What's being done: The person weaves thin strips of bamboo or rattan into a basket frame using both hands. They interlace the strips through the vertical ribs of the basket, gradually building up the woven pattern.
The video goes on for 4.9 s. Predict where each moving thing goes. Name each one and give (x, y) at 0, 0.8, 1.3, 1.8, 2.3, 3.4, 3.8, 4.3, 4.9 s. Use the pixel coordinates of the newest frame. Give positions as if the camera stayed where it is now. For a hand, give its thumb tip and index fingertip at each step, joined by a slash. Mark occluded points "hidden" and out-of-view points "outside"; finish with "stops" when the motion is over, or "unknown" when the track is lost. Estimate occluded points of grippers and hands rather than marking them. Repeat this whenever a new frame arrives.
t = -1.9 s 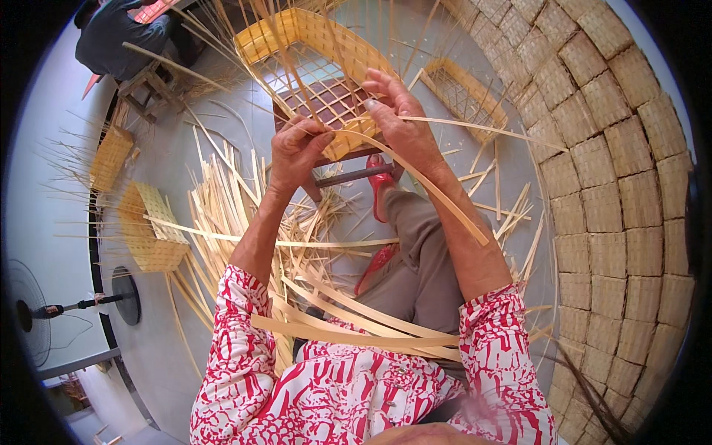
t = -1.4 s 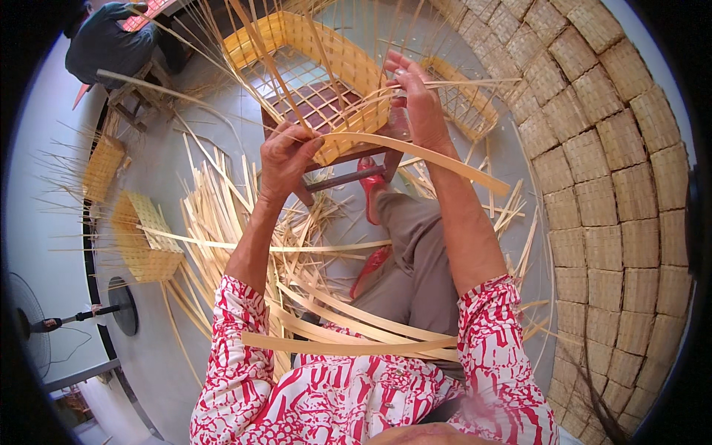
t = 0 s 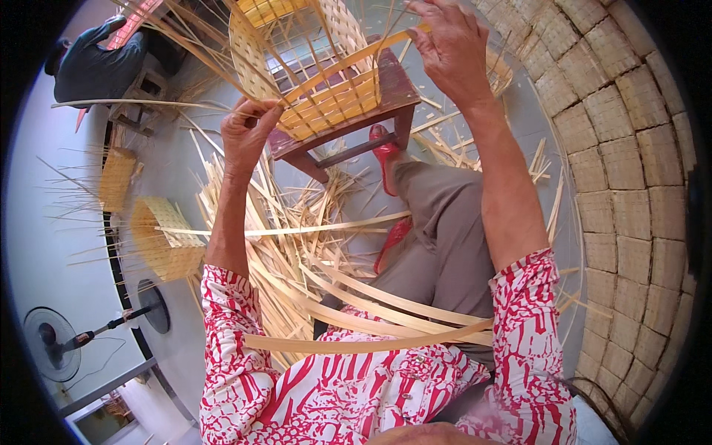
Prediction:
unfinished woven bamboo basket: (306, 61) (309, 80) (312, 75) (305, 90) (305, 105) (305, 69) (305, 61) stops
long bamboo strip: (345, 65) (332, 93) (321, 93) (338, 110) (343, 124) (315, 85) (318, 86) (325, 98) (314, 82)
left hand: (278, 110)/(277, 106) (275, 112)/(274, 110) (239, 104)/(237, 98) (333, 115)/(333, 93) (331, 129)/(333, 121) (287, 109)/(284, 108) (297, 110)/(289, 110) (302, 109)/(296, 111) (299, 98)/(296, 97)
right hand: (415, 34)/(414, 12) (402, 76)/(397, 75) (389, 87)/(388, 87) (361, 111)/(360, 109) (359, 124)/(363, 118) (354, 126)/(366, 120) (344, 89)/(331, 85) (322, 78)/(306, 55) (336, 68)/(328, 70)

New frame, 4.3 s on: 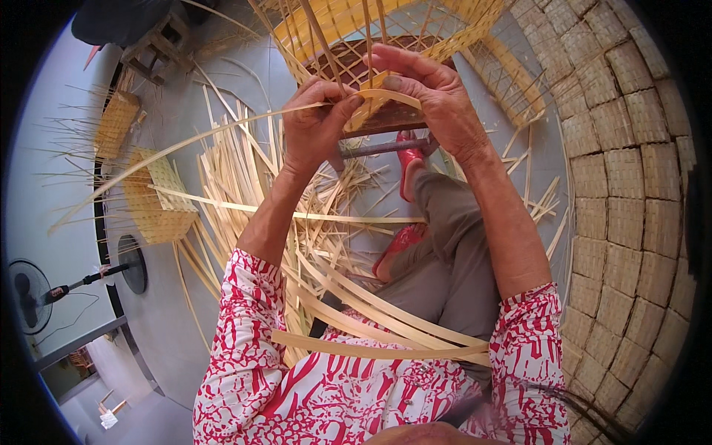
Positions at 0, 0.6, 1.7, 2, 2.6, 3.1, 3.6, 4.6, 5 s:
unfinished woven bamboo basket: (373, 44) (374, 47) (367, 65) (361, 57) (368, 64) (363, 58) (413, 139) (410, 196) (406, 233)
long bamboo strip: (384, 95) (376, 75) (341, 79) (340, 78) (346, 80) (341, 85) hidden hidden hidden
long bamboo strip: hidden hidden hidden hidden hidden hidden hidden (456, 272) (323, 296)
bunch of bamboo strips: (378, 325) (378, 325) (378, 325) (378, 325) (378, 325) (378, 325) (378, 325) (378, 325) (356, 305)
left hand: (358, 99)/(351, 99) (355, 86)/(352, 84) (274, 89)/(261, 74) (286, 88)/(278, 81) (287, 91)/(283, 77) (271, 96)/(280, 83) (307, 264)/(321, 215) (222, 185)/(236, 160) (177, 251)/(177, 247)
right hand: (391, 75)/(379, 47) (405, 68)/(394, 68) (407, 71)/(414, 61) (395, 74)/(407, 60) (406, 68)/(411, 65) (406, 76)/(410, 74) (436, 95)/(425, 85) (527, 315)/(520, 314) (453, 311)/(457, 295)

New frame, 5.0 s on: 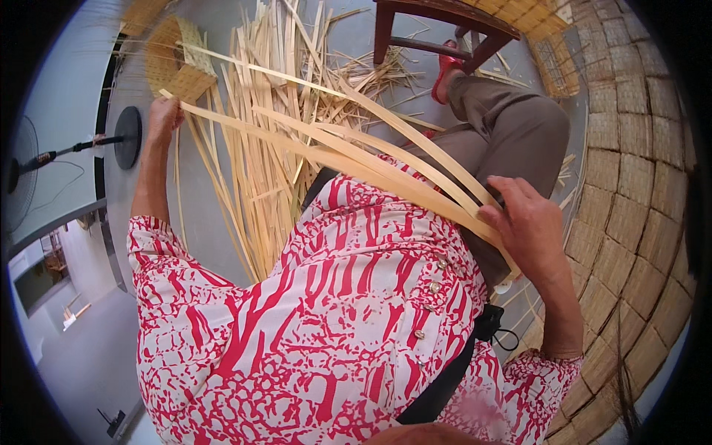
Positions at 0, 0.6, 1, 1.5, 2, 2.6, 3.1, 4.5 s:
unfinished woven bamboo basket: (523, 11) (523, 11) (523, 11) (523, 11) (523, 11) outside hidden hidden
long bamboo strip: (334, 159) (401, 184) (452, 159) (547, 107) (533, 70) (593, 152) (641, 195) outside
bunch of bamboo strips: (384, 156) (417, 171) (430, 144) (441, 189) stops
left hand: (177, 98)/(179, 97) (328, 146)/(336, 137) (355, 111)/(354, 90) (353, 25)/(366, 2) (324, 28)/(335, 13) outside unknown
right hand: (490, 210)/(499, 192) (484, 191)/(484, 165) (500, 227)/(506, 219) (633, 188)/(637, 194) (582, 94)/(591, 99) (612, 269)/(605, 272) (641, 268)/(640, 263) (668, 134)/(663, 118)

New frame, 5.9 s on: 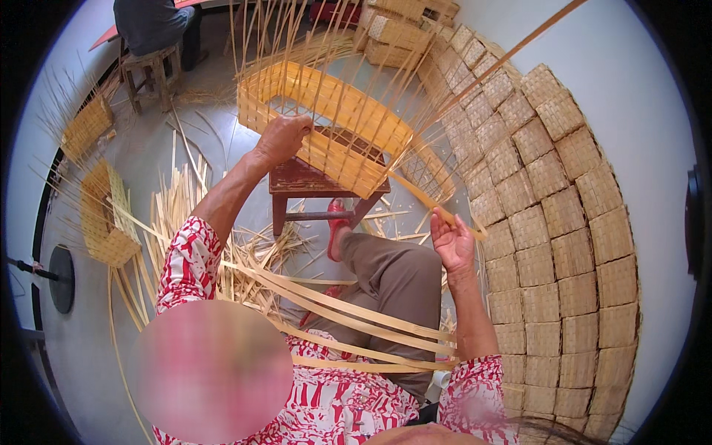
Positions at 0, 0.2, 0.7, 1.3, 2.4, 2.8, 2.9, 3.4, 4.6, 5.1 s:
unfinished woven bamboo basket: (325, 122) (321, 125) (322, 129) (312, 135) (344, 143) (342, 124) (342, 120) (339, 117) (340, 123) (353, 122)
long bamboo strip: (395, 176) (387, 172) (386, 177) (380, 176) (364, 200) (362, 187) (358, 182) (374, 163) (388, 192) (397, 189)
left hand: (309, 131)/(308, 131) (300, 134)/(300, 131) (304, 139)/(307, 131) (298, 145)/(297, 132) (347, 199)/(352, 197) (351, 192)/(353, 184) (354, 186)/(352, 177) (344, 165)/(340, 162) (343, 167)/(342, 162) (348, 171)/(346, 165)
right hand: (455, 215)/(442, 209) (440, 205)/(436, 200) (399, 182)/(392, 176) (387, 179)/(389, 185) (362, 198)/(374, 192) (363, 192)/(377, 190) (362, 189)/(374, 187) (383, 174)/(378, 169) (401, 148)/(393, 143) (433, 146)/(424, 137)

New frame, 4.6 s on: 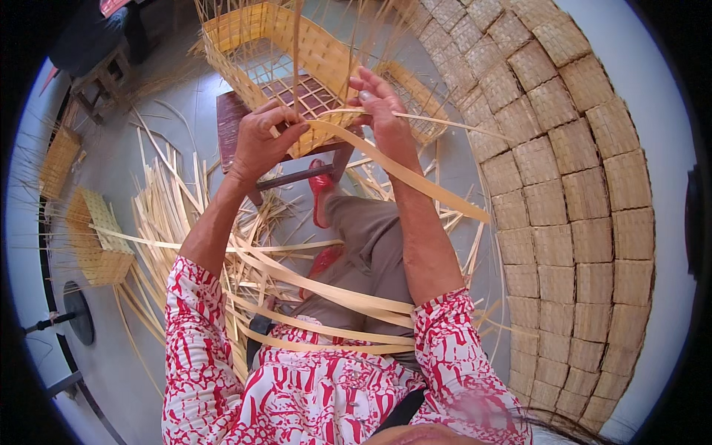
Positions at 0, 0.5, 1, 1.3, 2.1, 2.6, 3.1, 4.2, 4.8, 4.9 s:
unfinished woven bamboo basket: (287, 76) (304, 70) (307, 75) (301, 75) (309, 78) (317, 80) (301, 79) (283, 104) (292, 116) (284, 123)
long bamboo strip: (362, 145) (371, 140) (365, 118) (379, 94) (394, 125) (377, 81) (319, 102) (298, 133) (307, 154) (301, 159)
left hand: (301, 126)/(298, 121) (308, 129)/(304, 123) (308, 127)/(305, 122) (307, 118)/(304, 117) (288, 118)/(288, 116) (292, 116)/(290, 113) (252, 117)/(249, 116) (285, 159)/(288, 143) (292, 159)/(297, 153) (290, 166)/(297, 160)
right hand: (366, 90)/(356, 85) (409, 81)/(398, 71) (437, 103)/(428, 100) (431, 114)/(424, 108) (429, 113)/(422, 110) (442, 100)/(424, 104) (378, 104)/(382, 97) (342, 137)/(340, 132) (315, 150)/(329, 145) (312, 150)/(330, 146)

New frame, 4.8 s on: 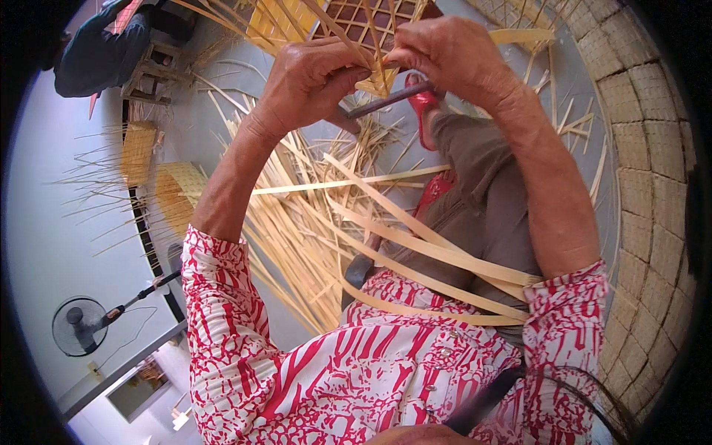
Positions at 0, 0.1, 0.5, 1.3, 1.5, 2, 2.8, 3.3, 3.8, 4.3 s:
unfinished woven bamboo basket: (345, 22) (338, 33) (341, 17) outside outside outside outside (339, 5) outside outside
long bamboo strip: (380, 63) (374, 71) (375, 51) (440, 7) (465, 59) (473, 76) (385, 6) (420, 22) (397, 26) (417, 12)
left hand: (362, 74)/(367, 65) (360, 82)/(368, 73) (349, 69)/(346, 54) (358, 31)/(349, 28) (354, 33)/(345, 31) (350, 34)/(340, 33) (341, 32)/(333, 35) (225, 91)/(206, 84) (356, 30)/(357, 29) (358, 15)/(353, 13)
right hand: (391, 57)/(408, 48) (387, 58)/(410, 50) (383, 54)/(400, 42) outside (384, 1)/outside outside outside (434, 10)/(431, 13) (423, 31)/(414, 10) (387, 13)/(387, 4)

